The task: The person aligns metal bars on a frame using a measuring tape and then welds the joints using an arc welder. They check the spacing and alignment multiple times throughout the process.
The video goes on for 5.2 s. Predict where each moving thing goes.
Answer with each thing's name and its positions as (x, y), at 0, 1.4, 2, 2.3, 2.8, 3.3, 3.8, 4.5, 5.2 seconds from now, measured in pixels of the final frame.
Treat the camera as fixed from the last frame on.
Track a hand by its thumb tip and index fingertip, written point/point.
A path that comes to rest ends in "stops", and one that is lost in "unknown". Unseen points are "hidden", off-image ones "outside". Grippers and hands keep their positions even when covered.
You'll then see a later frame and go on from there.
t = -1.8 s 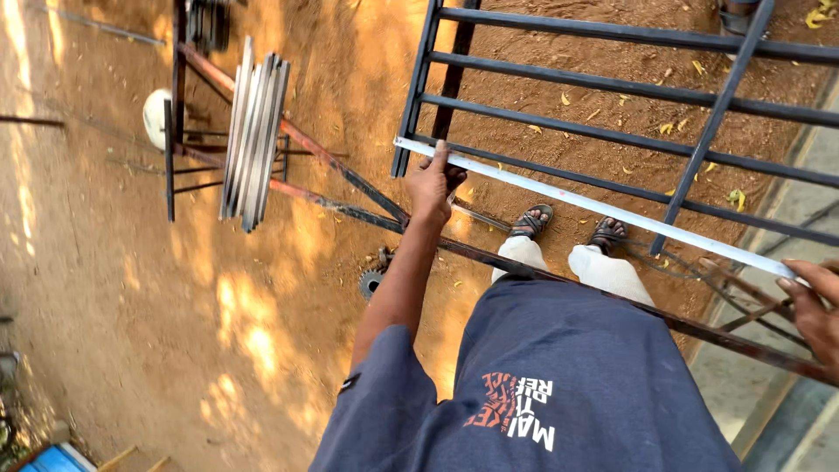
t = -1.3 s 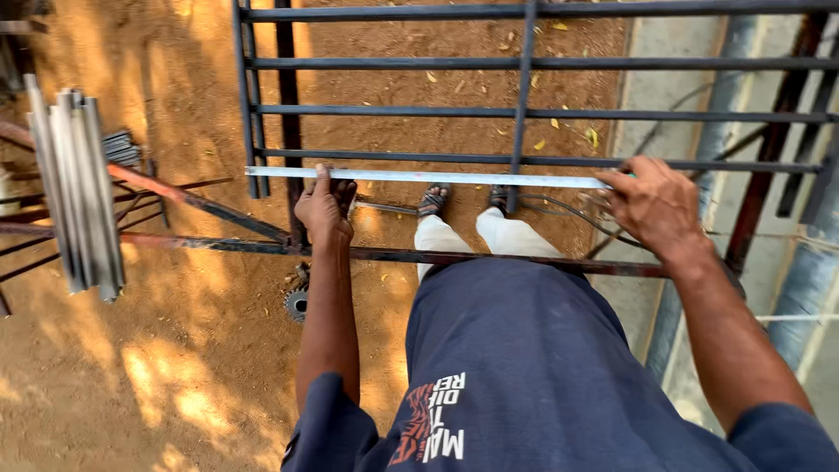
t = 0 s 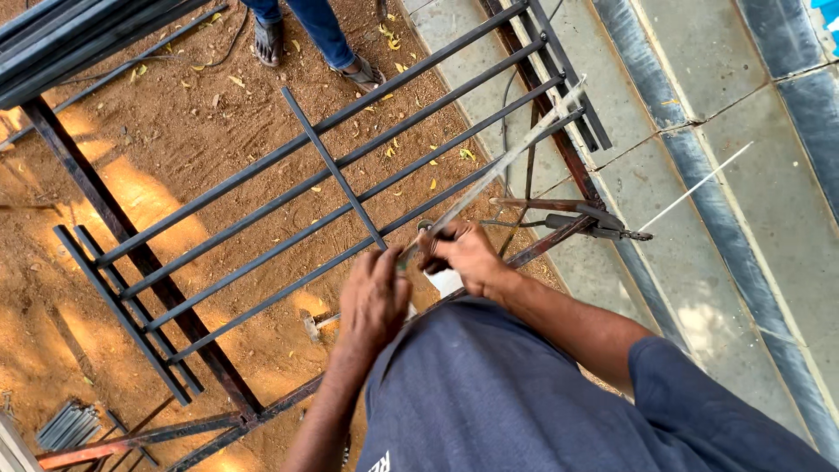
short dark square metal bar: (340, 177) (340, 177) (359, 181) stops
left hand: (398, 267)/(391, 244) (342, 269)/(334, 267) (345, 273)/(336, 270) stops
right hand: (425, 233)/(422, 237) (389, 192)/(389, 188) (366, 190)/(377, 182) (363, 187)/(375, 187) (362, 186)/(380, 195) stops

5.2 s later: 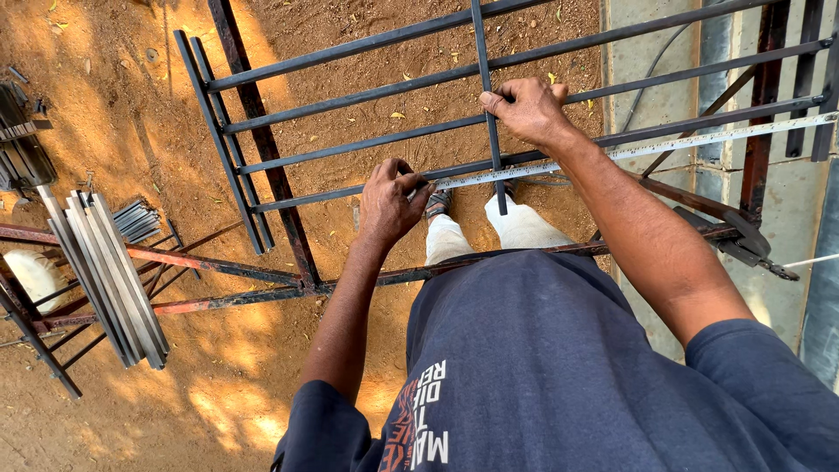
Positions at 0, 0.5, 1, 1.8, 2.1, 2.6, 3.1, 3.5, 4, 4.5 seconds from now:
steel tape measure: (619, 155) (623, 152) (613, 164) (453, 197) (413, 195) (406, 195) (399, 198) (418, 191) (423, 191) (426, 190)
short dark square metal bar: (488, 92) (488, 90) (464, 90) (464, 90) (464, 90) (464, 90) (464, 90) (464, 90) (471, 98) (475, 95)
left hand: (432, 188)/(423, 182) (432, 188)/(423, 182) (446, 180)/(439, 174) (460, 197)/(461, 196) (312, 213)/(324, 213) (290, 213)/(297, 214) (297, 212)/(308, 216) (420, 163)/(416, 171) (477, 104)/(466, 105) (490, 101)/(475, 99)
right hand: (482, 100)/(491, 117) (482, 99)/(491, 113) (704, 117)/(702, 114) (484, 230)/(472, 196) (553, 196)/(544, 173) (571, 183)/(554, 163) (570, 176)/(546, 164) (560, 178)/(541, 164) (556, 180)/(549, 163) (562, 180)/(550, 163)

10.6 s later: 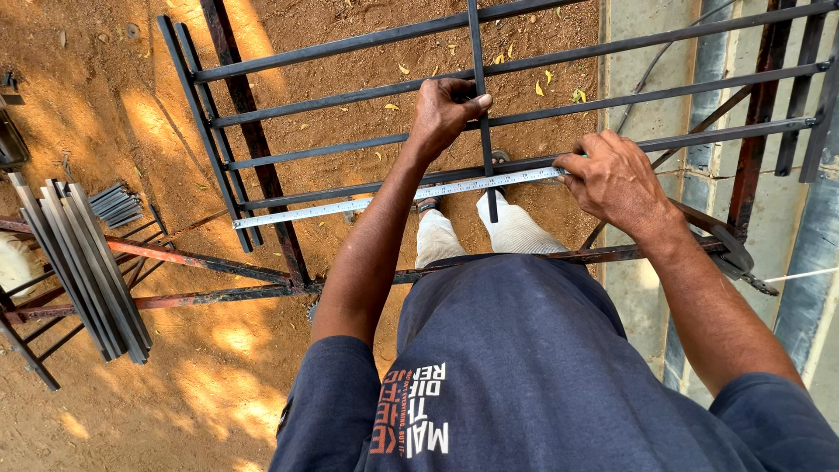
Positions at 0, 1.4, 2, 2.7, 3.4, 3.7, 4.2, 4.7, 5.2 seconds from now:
steel tape measure: (426, 193) (426, 197) (427, 197) (454, 150) (603, 141) (620, 132) (626, 127) (627, 134) (629, 135)
short dark square metal bar: (481, 94) (483, 94) (482, 94) (495, 71) stops
left hand: (487, 100)/(479, 90) (491, 104)/(478, 91) (490, 104)/(478, 92) (502, 211)/(487, 200) (452, 175)/(442, 167) (431, 172)/(429, 167) stops
right hand: (563, 183)/(560, 166) (567, 188)/(561, 173) (566, 189)/(561, 172) (535, 183)/(537, 167) (638, 125)/(631, 129) (636, 122)/(627, 133) (580, 134)/(577, 136) (519, 120)/(521, 118) (515, 190)/(514, 191)

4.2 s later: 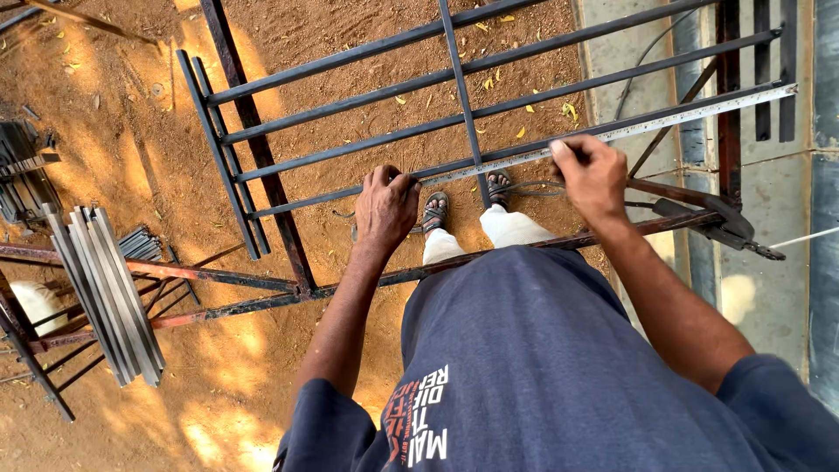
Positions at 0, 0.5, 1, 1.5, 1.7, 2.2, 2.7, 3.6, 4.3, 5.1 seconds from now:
steel tape measure: (596, 139) (598, 145) (600, 146) (602, 145) (601, 147) (600, 150) (600, 146) (496, 214) (503, 245) (508, 234)
short dark square metal bar: (464, 94) (464, 94) (464, 94) (467, 100) (467, 100) (467, 103) (470, 96) (470, 96) (470, 96) (487, 85)
left hand: (418, 187)/(412, 182) (419, 191)/(415, 184) (422, 190)/(417, 184) (423, 192)/(418, 186) (422, 193)/(417, 186) (422, 194)/(417, 188) (422, 194)/(418, 190) (496, 243)/(494, 248) (450, 165)/(446, 160) (504, 139)/(494, 146)
right hand: (555, 148)/(554, 150) (497, 139)/(499, 137) (500, 204)/(500, 206) (491, 192)/(487, 194) (498, 186)/(489, 188) (494, 181)/(483, 185) (512, 183)/(508, 181) (484, 272)/(513, 229) (508, 282)/(520, 269) (510, 273)/(523, 262)

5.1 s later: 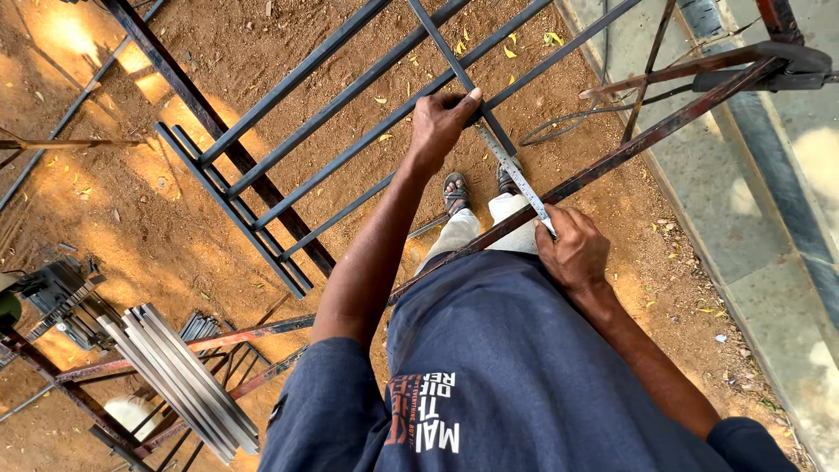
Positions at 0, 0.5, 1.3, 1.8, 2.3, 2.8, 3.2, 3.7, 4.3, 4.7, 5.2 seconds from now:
steel tape measure: (522, 185) (522, 183) (524, 183) (524, 183) (525, 182) (503, 195) (459, 209) (407, 216) (378, 231) stops
left hand: (480, 93)/(475, 104) (481, 97)/(476, 104) (481, 99)/(479, 103) (480, 100)/(476, 105) (480, 101)/(478, 106) (433, 161)/(415, 158) (385, 219)/(400, 219) (298, 277)/(308, 276) (308, 272)/(318, 278) (315, 268)/(325, 271) (318, 269)/(326, 271)
right hand: (538, 223)/(548, 207) (538, 224)/(548, 207) (539, 222)/(549, 207) (540, 222)/(549, 207) (542, 223)/(551, 208) (533, 225)/(538, 208) (541, 203)/(533, 186) (535, 154)/(531, 139) (505, 166)/(496, 155) (504, 160)/(492, 155) (502, 163)/(488, 156)

